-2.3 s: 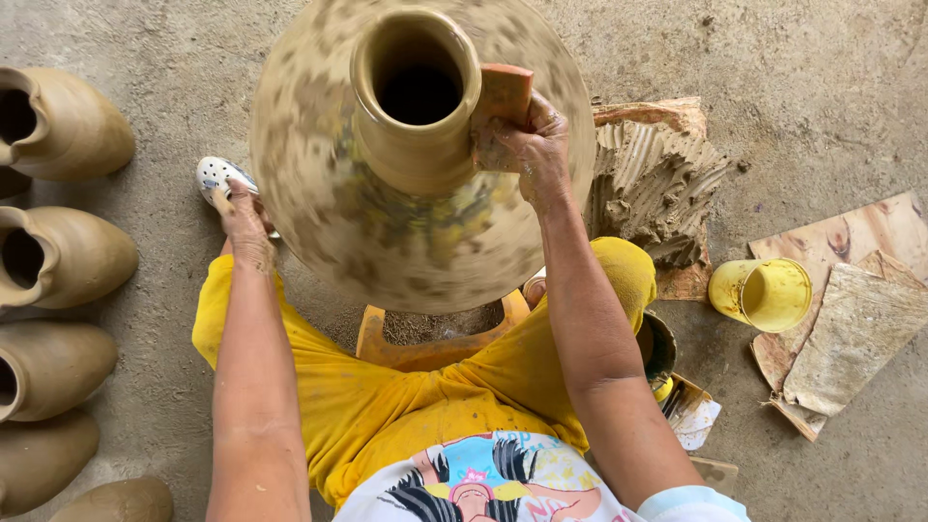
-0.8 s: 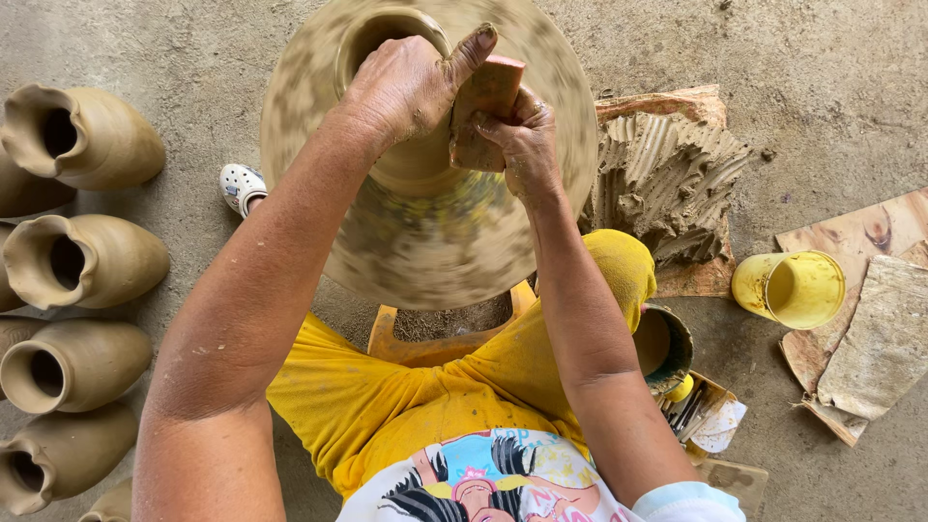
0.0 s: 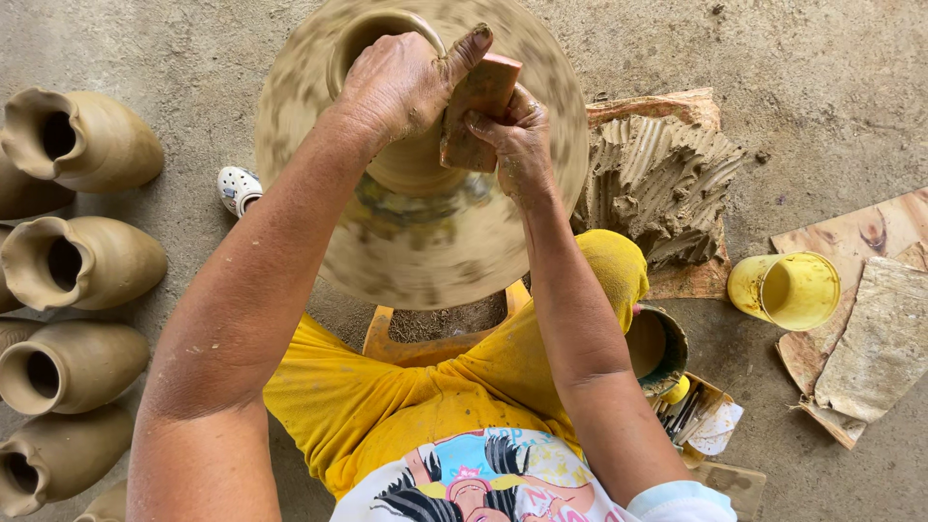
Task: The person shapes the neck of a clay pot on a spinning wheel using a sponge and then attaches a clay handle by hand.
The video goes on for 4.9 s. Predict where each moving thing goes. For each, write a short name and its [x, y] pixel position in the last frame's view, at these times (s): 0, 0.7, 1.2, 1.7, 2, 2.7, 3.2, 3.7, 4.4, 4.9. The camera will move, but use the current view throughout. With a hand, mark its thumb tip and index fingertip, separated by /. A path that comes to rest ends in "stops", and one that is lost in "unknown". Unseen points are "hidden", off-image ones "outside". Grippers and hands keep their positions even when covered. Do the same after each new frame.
flat orange sponge: [480, 110] [478, 108] [481, 108] [480, 106] [478, 107] [486, 100] [487, 100] [490, 90] [491, 91] [489, 103]
left hand: [487, 41]/[426, 93] [485, 40]/[422, 96] [486, 45]/[421, 104] [484, 41]/[417, 101] [480, 40]/[414, 102] [480, 36]/[433, 92] [479, 42]/[431, 93] [487, 55]/[428, 116] [488, 52]/[434, 108] [484, 54]/[425, 113]
right hand: [469, 115]/[478, 89] [465, 113]/[475, 88] [469, 109]/[479, 82] [468, 110]/[476, 84] [468, 111]/[478, 78] [468, 107]/[481, 71] [464, 108]/[480, 69] [467, 110]/[484, 73] [467, 108]/[484, 71] [484, 96]/[486, 74]

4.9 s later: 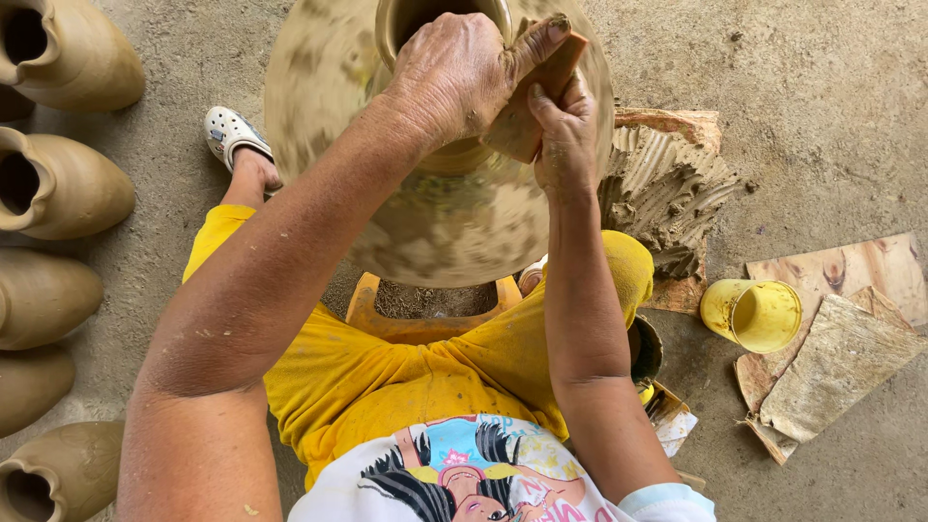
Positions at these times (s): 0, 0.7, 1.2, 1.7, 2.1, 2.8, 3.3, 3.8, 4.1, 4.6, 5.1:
left hand: [565, 43]/[479, 90] [571, 45]/[493, 89] [570, 46]/[487, 94] [571, 43]/[490, 94] [570, 44]/[488, 92] outside/[370, 26] [250, 61]/[215, 42] [301, 130]/[239, 141] [452, 293]/[457, 303] [469, 269]/[473, 245] [480, 310]/[483, 289]
right hand: [533, 87]/[538, 64] [520, 97]/[537, 62] [518, 100]/[534, 70] [520, 103]/[539, 70] [519, 102]/[542, 68] [524, 107]/[547, 65] stops

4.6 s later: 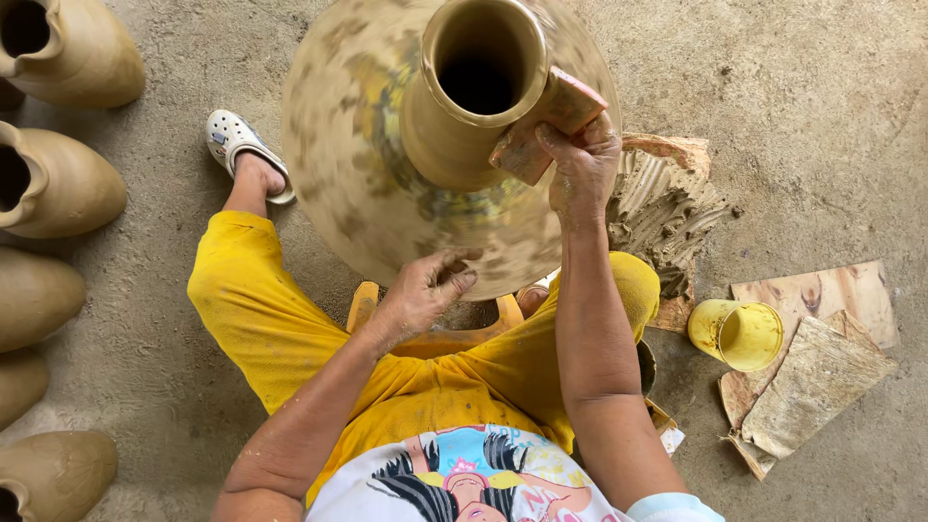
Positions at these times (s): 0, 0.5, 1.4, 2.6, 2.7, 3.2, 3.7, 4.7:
flat orange sponge: [547, 123] [546, 123] [544, 119] [542, 121] [543, 120] [547, 118] [545, 118] [666, 407]
left hand: [475, 281]/[477, 258] [481, 322]/[483, 301] [480, 328]/[482, 305] [452, 283]/[456, 243] [435, 263]/[438, 221] [354, 97]/[365, 62] [361, 84]/[368, 81] [384, 82]/[385, 59]
right hand: [538, 129]/[561, 94] [538, 128]/[563, 91] [539, 125]/[566, 87] [536, 126]/[567, 88] [537, 126]/[567, 89] [538, 123]/[568, 85] [537, 125]/[568, 86] [665, 400]/[675, 387]

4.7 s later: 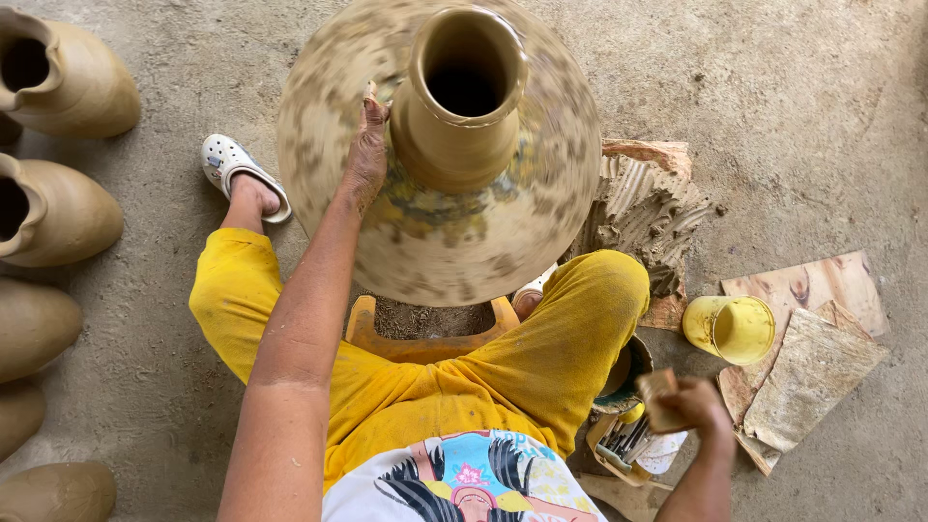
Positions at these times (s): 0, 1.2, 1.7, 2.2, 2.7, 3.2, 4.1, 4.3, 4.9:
tall clay pot with plain rim: [458, 99] [458, 99] [458, 99] [458, 99] [468, 152] [463, 113] [504, 140] [475, 123] [476, 113]
round pottery wheel: [439, 149] [439, 144] [444, 151] [451, 169] stops
left hand: [368, 101]/[368, 81] [299, 146]/[262, 124] [345, 251]/[318, 256] [340, 189]/[314, 165] [384, 159]/[403, 130] [378, 139]/[406, 115] [393, 145]/[397, 118] [385, 140]/[409, 113] [369, 117]/[412, 114]
right hand: [661, 394]/[670, 381] [537, 123]/[520, 115] [537, 124]/[519, 107] [552, 122]/[549, 109] [537, 176]/[514, 162] [537, 154]/[525, 129] [542, 160]/[520, 143] [549, 153]/[525, 146] [542, 161]/[505, 160]

